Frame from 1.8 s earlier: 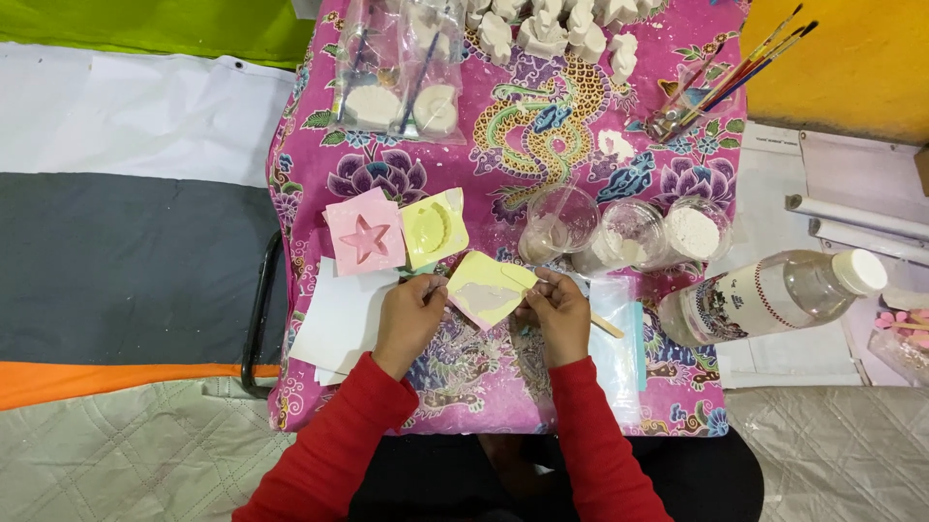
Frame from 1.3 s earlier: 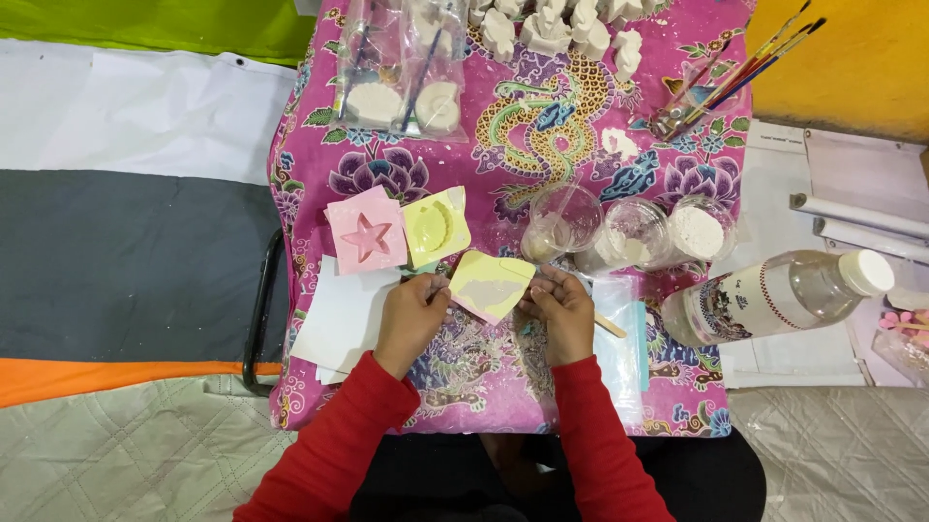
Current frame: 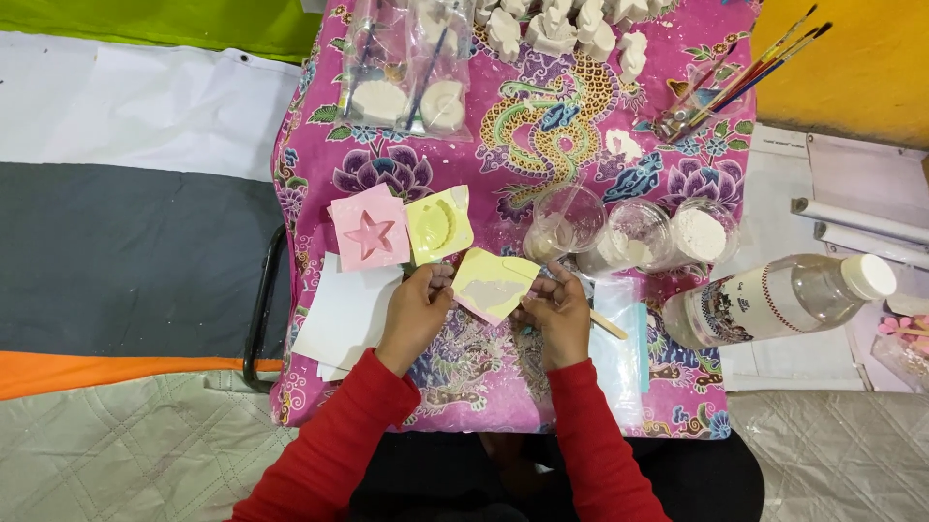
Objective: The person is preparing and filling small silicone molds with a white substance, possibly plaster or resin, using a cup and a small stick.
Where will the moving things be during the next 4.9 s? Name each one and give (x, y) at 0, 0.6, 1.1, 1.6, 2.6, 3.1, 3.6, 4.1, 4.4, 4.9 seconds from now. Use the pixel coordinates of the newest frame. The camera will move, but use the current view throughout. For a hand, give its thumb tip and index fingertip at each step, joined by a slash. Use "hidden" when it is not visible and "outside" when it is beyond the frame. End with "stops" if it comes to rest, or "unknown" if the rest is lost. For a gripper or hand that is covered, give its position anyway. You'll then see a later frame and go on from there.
right hand: (523, 302)/(552, 264) (521, 304)/(550, 265) (522, 309)/(554, 270) (533, 298)/(538, 275) (533, 318)/(556, 286) (529, 313)/(542, 284) stops

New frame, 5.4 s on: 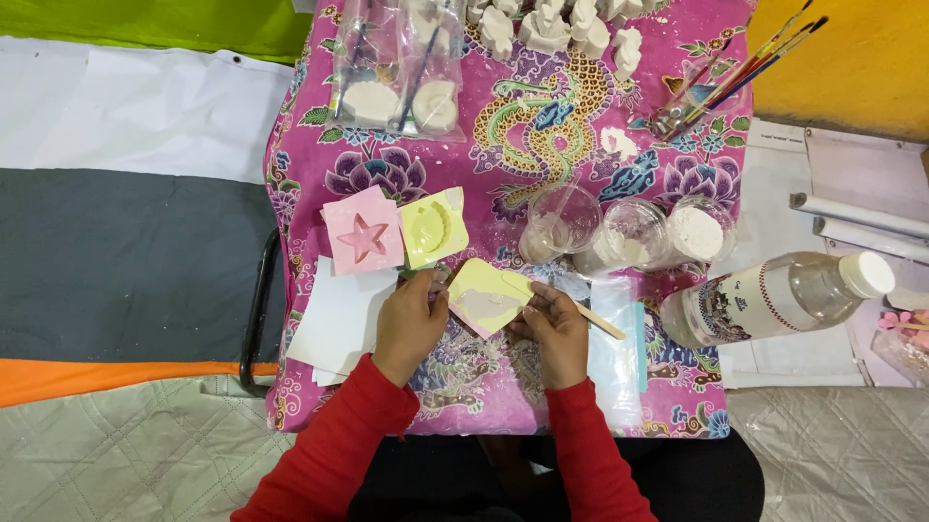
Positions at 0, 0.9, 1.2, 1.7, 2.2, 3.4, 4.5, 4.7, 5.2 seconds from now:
right hand: (526, 311)/(534, 284) (529, 308)/(535, 283) (528, 312)/(536, 284) (528, 314)/(538, 282) (524, 316)/(537, 284) (519, 315)/(535, 283) (524, 319)/(530, 290) (523, 327)/(531, 297) (522, 364)/(536, 321)

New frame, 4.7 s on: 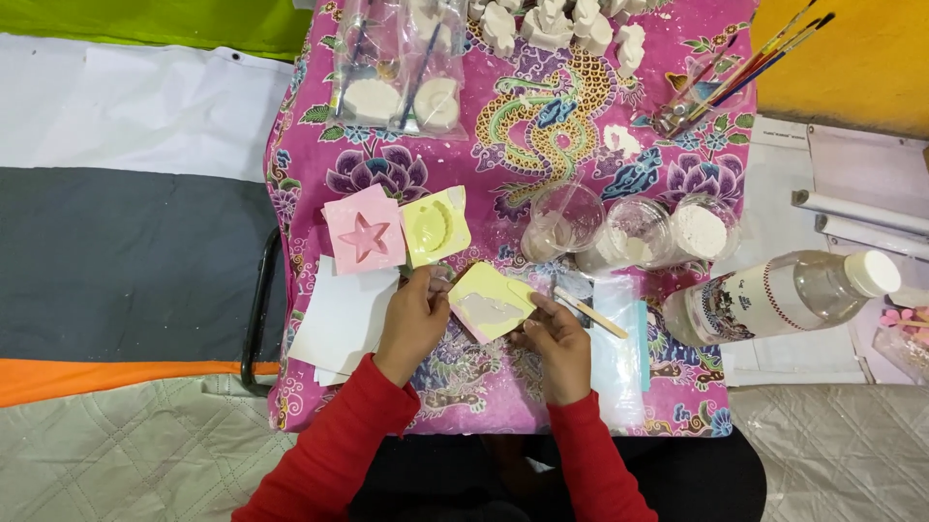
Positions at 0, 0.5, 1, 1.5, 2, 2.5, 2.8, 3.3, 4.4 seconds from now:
left hand: (444, 298)/(445, 275) (446, 302)/(444, 278) (449, 304)/(449, 284) (459, 309)/(450, 304) (460, 309)/(453, 301) stops
right hand: (525, 326)/(533, 295) (524, 363)/(538, 320) (509, 391)/(531, 337) (541, 341)/(547, 312) (529, 314)/(528, 291) (530, 316)/(526, 294) (530, 316)/(525, 298) (531, 318)/(528, 298) (535, 338)/(538, 312)

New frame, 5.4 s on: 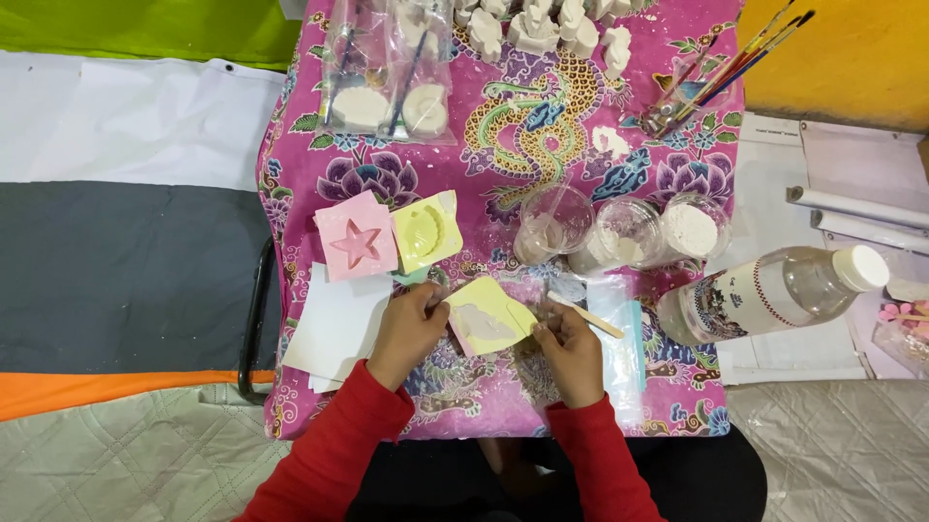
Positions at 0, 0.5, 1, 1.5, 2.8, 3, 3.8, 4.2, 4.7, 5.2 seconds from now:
yellow and pink silicone mold filled with plaster: (488, 315) (488, 316) (489, 315) (488, 317) (488, 315) (487, 308) (480, 296) (482, 296) stops
left hand: (447, 307)/(447, 299) (441, 303)/(446, 302) (443, 310)/(445, 309) (443, 313)/(444, 313) (443, 309)/(446, 306) (441, 300)/(446, 295) (433, 293)/(437, 281) (435, 298)/(437, 277) (441, 302)/(437, 273) (443, 305)/(441, 277)
right hand: (539, 330)/(544, 304) (539, 328)/(541, 306) (536, 310)/(544, 288) (536, 313)/(542, 290) (533, 310)/(537, 288) (533, 307)/(536, 287) (529, 299)/(528, 284) (527, 310)/(529, 298) stops

